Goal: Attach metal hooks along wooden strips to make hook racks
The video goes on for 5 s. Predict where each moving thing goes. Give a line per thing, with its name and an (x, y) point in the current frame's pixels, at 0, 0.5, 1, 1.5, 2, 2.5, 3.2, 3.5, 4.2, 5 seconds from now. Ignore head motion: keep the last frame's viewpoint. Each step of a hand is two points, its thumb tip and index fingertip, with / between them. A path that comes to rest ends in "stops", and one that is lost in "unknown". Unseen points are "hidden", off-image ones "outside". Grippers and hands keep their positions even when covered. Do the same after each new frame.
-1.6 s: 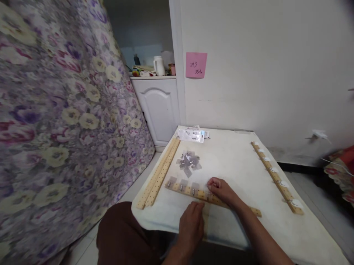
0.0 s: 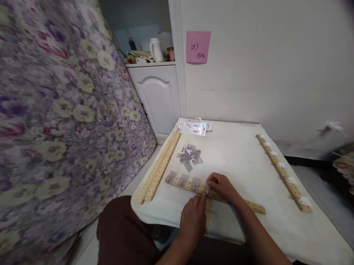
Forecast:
metal hook with clear pad: (188, 166) (188, 166) (188, 166) (188, 166) (188, 166) (188, 166) (188, 166) (188, 166) (188, 166) (209, 174)
left hand: (198, 212)/(205, 195) (199, 211)/(205, 195) (199, 211)/(205, 193) (198, 211)/(205, 194) (199, 211)/(206, 194) (199, 211)/(205, 194) (199, 211)/(205, 194) (198, 210)/(204, 193) (197, 210)/(202, 202) (199, 208)/(203, 207)
right hand: (209, 183)/(209, 184) (208, 186)/(207, 182) (208, 188)/(208, 183) (208, 188)/(208, 183) (208, 188)/(207, 182) (208, 188)/(207, 182) (217, 184)/(216, 182) (224, 204)/(223, 195) (218, 187)/(216, 183) (211, 178)/(209, 181)

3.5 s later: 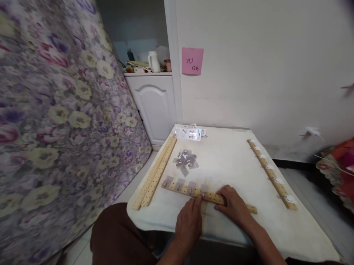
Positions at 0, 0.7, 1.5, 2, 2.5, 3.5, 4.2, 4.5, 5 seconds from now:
metal hook with clear pad: (184, 171) (184, 171) (204, 178) (213, 199) (225, 210) (215, 195) stops
left hand: (195, 214)/(200, 197) (193, 214)/(198, 205) (195, 211)/(199, 210) (210, 199)/(211, 210) (224, 206)/(219, 212) (213, 216)/(216, 214) (208, 220)/(216, 203) stops
right hand: (219, 207)/(218, 198) (213, 190)/(211, 187) (207, 181)/(205, 184) (226, 200)/(219, 199) (226, 206)/(228, 206) (219, 190)/(219, 190) stops

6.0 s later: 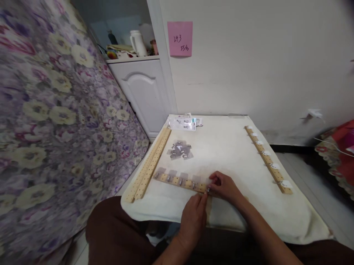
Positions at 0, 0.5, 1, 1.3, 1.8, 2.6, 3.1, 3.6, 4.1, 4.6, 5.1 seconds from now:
metal hook with clear pad: hidden hidden hidden hidden (187, 151) (209, 153) (216, 162) (219, 189) (228, 187) (224, 188) (223, 189)
metal hook with clear pad: hidden hidden hidden hidden hidden (205, 158) (213, 165) stops
left hand: (201, 210)/(208, 193) (200, 211)/(208, 194) (199, 210)/(207, 193) (197, 208)/(204, 200) (195, 209)/(199, 209) (194, 210)/(199, 209) (197, 205)/(202, 203) (222, 194)/(215, 183) (229, 208)/(225, 202) (218, 212)/(224, 200) (215, 212)/(224, 197)
right hand: (210, 186)/(210, 181) (210, 187)/(209, 180) (216, 178)/(214, 177) (217, 177)/(215, 177) (190, 152)/(188, 150) (213, 153)/(214, 155) (222, 166)/(223, 166) (229, 190)/(229, 186) (233, 184)/(232, 187) (226, 184)/(225, 185) (225, 183)/(223, 184)

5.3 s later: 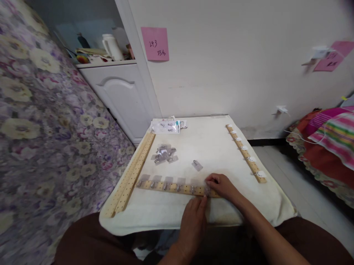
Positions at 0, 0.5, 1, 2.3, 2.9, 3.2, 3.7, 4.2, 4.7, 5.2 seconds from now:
metal hook with clear pad: (197, 165) (197, 165) (197, 165) (197, 165) (197, 165) (197, 165) (195, 165) (206, 164) (227, 183) (226, 188)
left hand: (200, 213)/(207, 197) (200, 214)/(208, 197) (199, 214)/(208, 198) (200, 215)/(208, 197) (200, 215)/(208, 195) (200, 214)/(207, 197) (198, 215)/(206, 206) (199, 214)/(206, 206) (200, 214)/(208, 204) (215, 218)/(223, 203)
right hand: (208, 183)/(207, 184) (208, 183)/(206, 184) (208, 183)/(207, 185) (209, 189)/(206, 183) (209, 188)/(207, 182) (219, 174)/(216, 173) (197, 168)/(199, 164) (211, 164)/(209, 164) (227, 179)/(223, 177) (223, 183)/(218, 183)

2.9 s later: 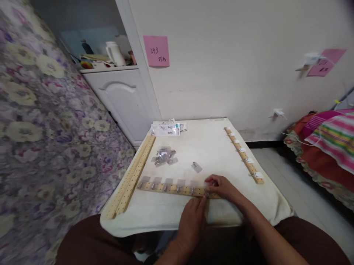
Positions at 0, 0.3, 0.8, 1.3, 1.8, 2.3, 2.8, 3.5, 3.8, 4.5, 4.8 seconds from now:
metal hook with clear pad: (196, 167) (196, 167) (194, 166) (205, 165) (225, 183) (225, 189) (223, 190) stops
left hand: (200, 215)/(207, 196) (199, 214)/(206, 198) (198, 215)/(205, 207) (198, 215)/(205, 207) (200, 215)/(207, 205) (214, 218)/(222, 203) (215, 213)/(221, 198) stops
right hand: (208, 189)/(206, 183) (217, 175)/(215, 175) (196, 169)/(199, 166) (210, 166)/(208, 166) (225, 180)/(221, 178) (222, 184)/(216, 184) (222, 185)/(216, 184) (222, 188)/(217, 184) (222, 187)/(217, 184) (222, 191)/(216, 184) (222, 191)/(216, 184)

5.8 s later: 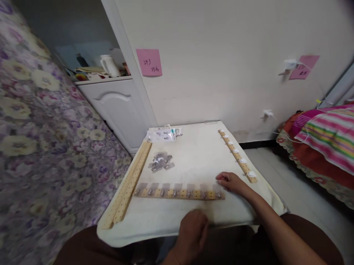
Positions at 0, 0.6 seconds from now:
left hand: (204, 224)/(206, 223) (159, 220)/(160, 224)
right hand: (219, 182)/(217, 181) (188, 196)/(188, 191)

